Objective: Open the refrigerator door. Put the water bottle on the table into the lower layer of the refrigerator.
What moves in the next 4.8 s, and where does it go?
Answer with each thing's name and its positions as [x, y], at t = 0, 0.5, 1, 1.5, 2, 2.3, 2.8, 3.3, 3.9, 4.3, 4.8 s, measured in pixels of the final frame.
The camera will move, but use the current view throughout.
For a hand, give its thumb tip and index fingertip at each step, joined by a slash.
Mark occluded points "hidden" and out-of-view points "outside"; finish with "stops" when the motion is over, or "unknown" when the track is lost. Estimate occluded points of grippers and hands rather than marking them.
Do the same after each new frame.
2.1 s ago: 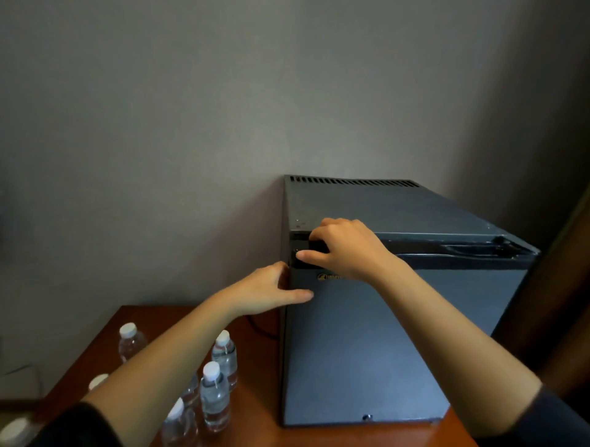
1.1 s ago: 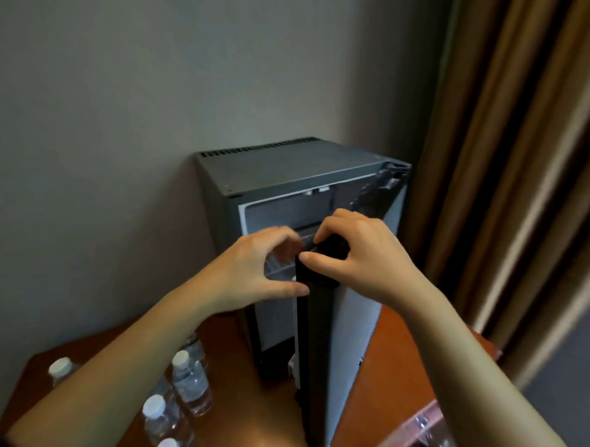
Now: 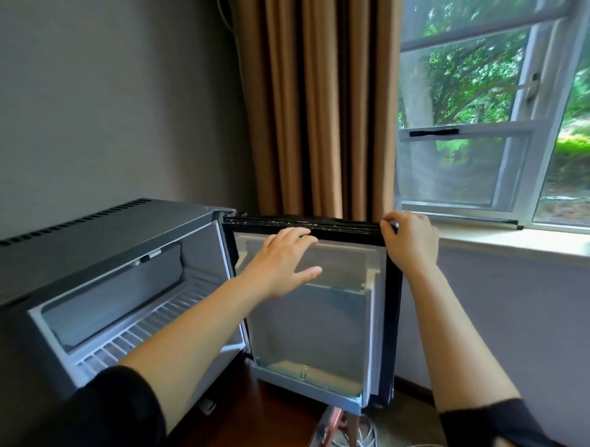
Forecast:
mini fridge door: [313, 309] [274, 294] stops
water bottle with red and white label: outside outside outside outside outside outside outside outside [175, 406] [149, 395] [115, 382]
left hand: [321, 264]/[318, 234] [214, 300]/[210, 296] [68, 438]/[64, 442] outside outside outside outside outside [187, 415]/[174, 407] [168, 409]/[134, 407] [143, 396]/[100, 404]
right hand: [388, 220]/[385, 221] [235, 263]/[230, 264] [126, 376]/[122, 380] outside outside outside [153, 441]/[153, 437] outside/[193, 429] [169, 416]/[164, 390] [141, 403]/[137, 381] [105, 391]/[105, 363]

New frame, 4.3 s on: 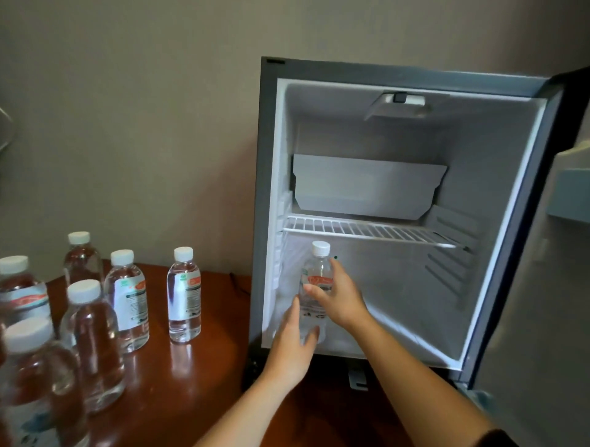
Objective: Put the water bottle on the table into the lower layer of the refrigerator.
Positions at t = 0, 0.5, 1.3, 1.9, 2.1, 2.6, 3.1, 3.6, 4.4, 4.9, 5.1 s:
water bottle with red and white label: [316, 290] [304, 262] [299, 255] [299, 255] [299, 255] [299, 255] [299, 255] [299, 255] [299, 255] [299, 255] hidden
water bottle with pale blue label: [41, 392] [41, 392] [41, 392] [41, 392] [41, 392] [36, 408] [38, 412] [154, 362] [319, 298] [306, 277] [301, 270]
left hand: [320, 322]/[300, 289] [314, 297]/[286, 270] [312, 294]/[297, 274] [184, 360]/[192, 342] [48, 422]/[70, 386] [26, 436]/[35, 382] [74, 417]/[34, 371] [177, 380]/[157, 353] [325, 306]/[304, 272] [317, 295]/[289, 267] [315, 297]/[290, 268]
right hand: [304, 285]/[316, 266] [294, 260]/[309, 241] [303, 261]/[311, 251] [219, 316]/[218, 314] [123, 356]/[126, 344] [5, 343]/[1, 312] outside/[33, 333] [117, 319]/[142, 250] [306, 280]/[316, 265] [292, 267]/[303, 250] [290, 258]/[306, 241]

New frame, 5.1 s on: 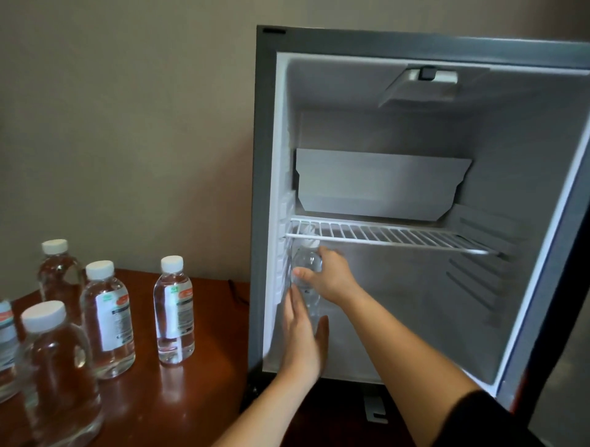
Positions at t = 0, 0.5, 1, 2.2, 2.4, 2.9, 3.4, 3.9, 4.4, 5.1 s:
clear water bottle with white cap: [57, 376] [57, 376] [57, 376] [58, 378] [56, 380] [98, 416] [302, 347] [359, 310] [346, 278] [334, 263]
left hand: [323, 311]/[294, 278] [322, 308]/[292, 276] [284, 366]/[285, 347] [78, 394]/[58, 346] [78, 392]/[56, 345] [113, 435]/[111, 377] [318, 373]/[305, 324] [371, 339]/[338, 293] [356, 317]/[330, 279] [348, 308]/[322, 278]
right hand: [294, 267]/[311, 247] [296, 263]/[318, 244] [285, 295]/[286, 289] [23, 328]/[39, 299] [21, 330]/[35, 303] [55, 377]/[84, 301] [287, 340]/[289, 293] [345, 302]/[357, 274] [334, 272]/[348, 247] [321, 258]/[340, 244]

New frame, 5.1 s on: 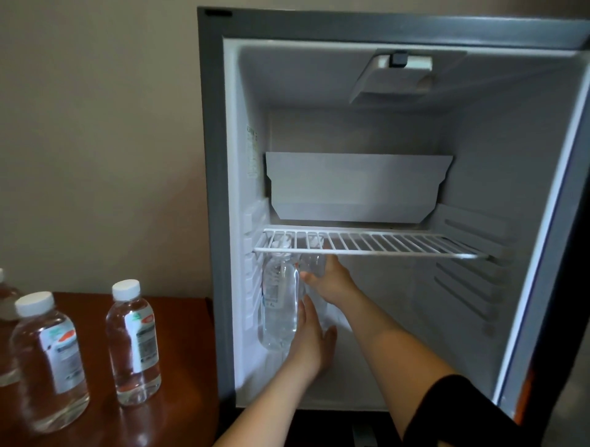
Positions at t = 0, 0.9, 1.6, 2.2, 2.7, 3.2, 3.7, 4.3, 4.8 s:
water bottle with red and white label: [49, 362] [49, 362] [36, 367] [46, 370] outside outside [301, 356] [325, 317] [318, 291]
left hand: [331, 324]/[303, 291] [22, 434]/[54, 404] [25, 385]/outside [58, 374]/[53, 356] outside/[2, 436] outside [320, 378]/[304, 337] [338, 351]/[307, 304] [345, 343]/[303, 295]
right hand: [300, 270]/[320, 253] [104, 363]/[119, 349] outside/[10, 290] [3, 324]/[24, 301] outside outside/[62, 426] [282, 343]/[288, 320] [309, 298]/[322, 286] [301, 276]/[320, 259]

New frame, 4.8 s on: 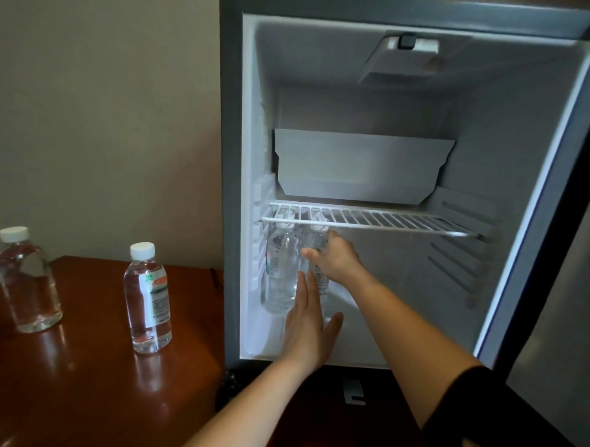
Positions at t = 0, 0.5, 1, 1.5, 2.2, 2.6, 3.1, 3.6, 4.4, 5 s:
water bottle with red and white label: [147, 298] [147, 298] [147, 298] [147, 298] [142, 301] [122, 287] [238, 289] [346, 308] [350, 267] [345, 256]
left hand: [340, 309]/[304, 265] [320, 307]/[308, 277] [200, 347]/[206, 343] [85, 336]/[88, 316] [151, 311]/[143, 292] [136, 319]/[127, 289] [254, 334]/[244, 294] [363, 335]/[347, 306] [376, 316]/[337, 275] [374, 300]/[337, 266]
right hand: [303, 248]/[322, 234] [320, 255]/[331, 246] [237, 299]/[242, 296] [129, 281]/[140, 260] [125, 258]/[137, 241] [93, 225]/[109, 205] [216, 258]/[236, 220] [332, 286]/[339, 256] [338, 249]/[347, 236] [331, 237]/[338, 237]

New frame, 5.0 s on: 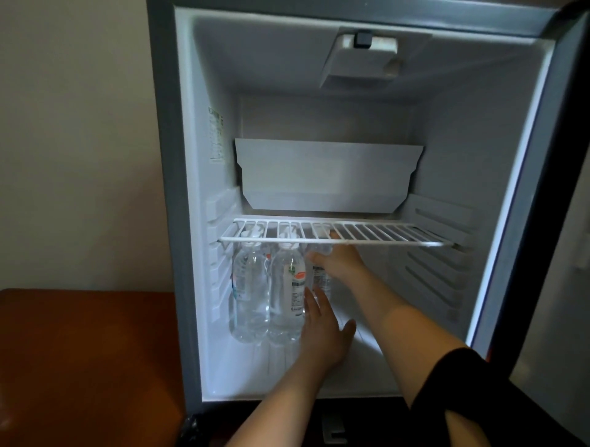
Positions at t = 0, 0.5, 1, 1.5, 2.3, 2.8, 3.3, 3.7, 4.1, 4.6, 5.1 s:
clear water bottle with white label: outside outside outside outside outside outside [106, 417] [287, 341] [329, 322] [325, 283] [324, 280]
left hand: [352, 318]/[313, 283] [328, 341]/[319, 338] outside/[99, 400] outside outside outside outside/[136, 384] [306, 352]/[280, 316] [333, 353]/[315, 311] [344, 342]/[311, 297] [343, 335]/[316, 296]
right hand: [304, 253]/[311, 252] [321, 279]/[331, 298] [150, 360]/[161, 333] outside outside outside [62, 381]/[102, 343] [268, 313]/[285, 282] [314, 302]/[329, 276] [313, 275]/[320, 255] [313, 272]/[325, 255]

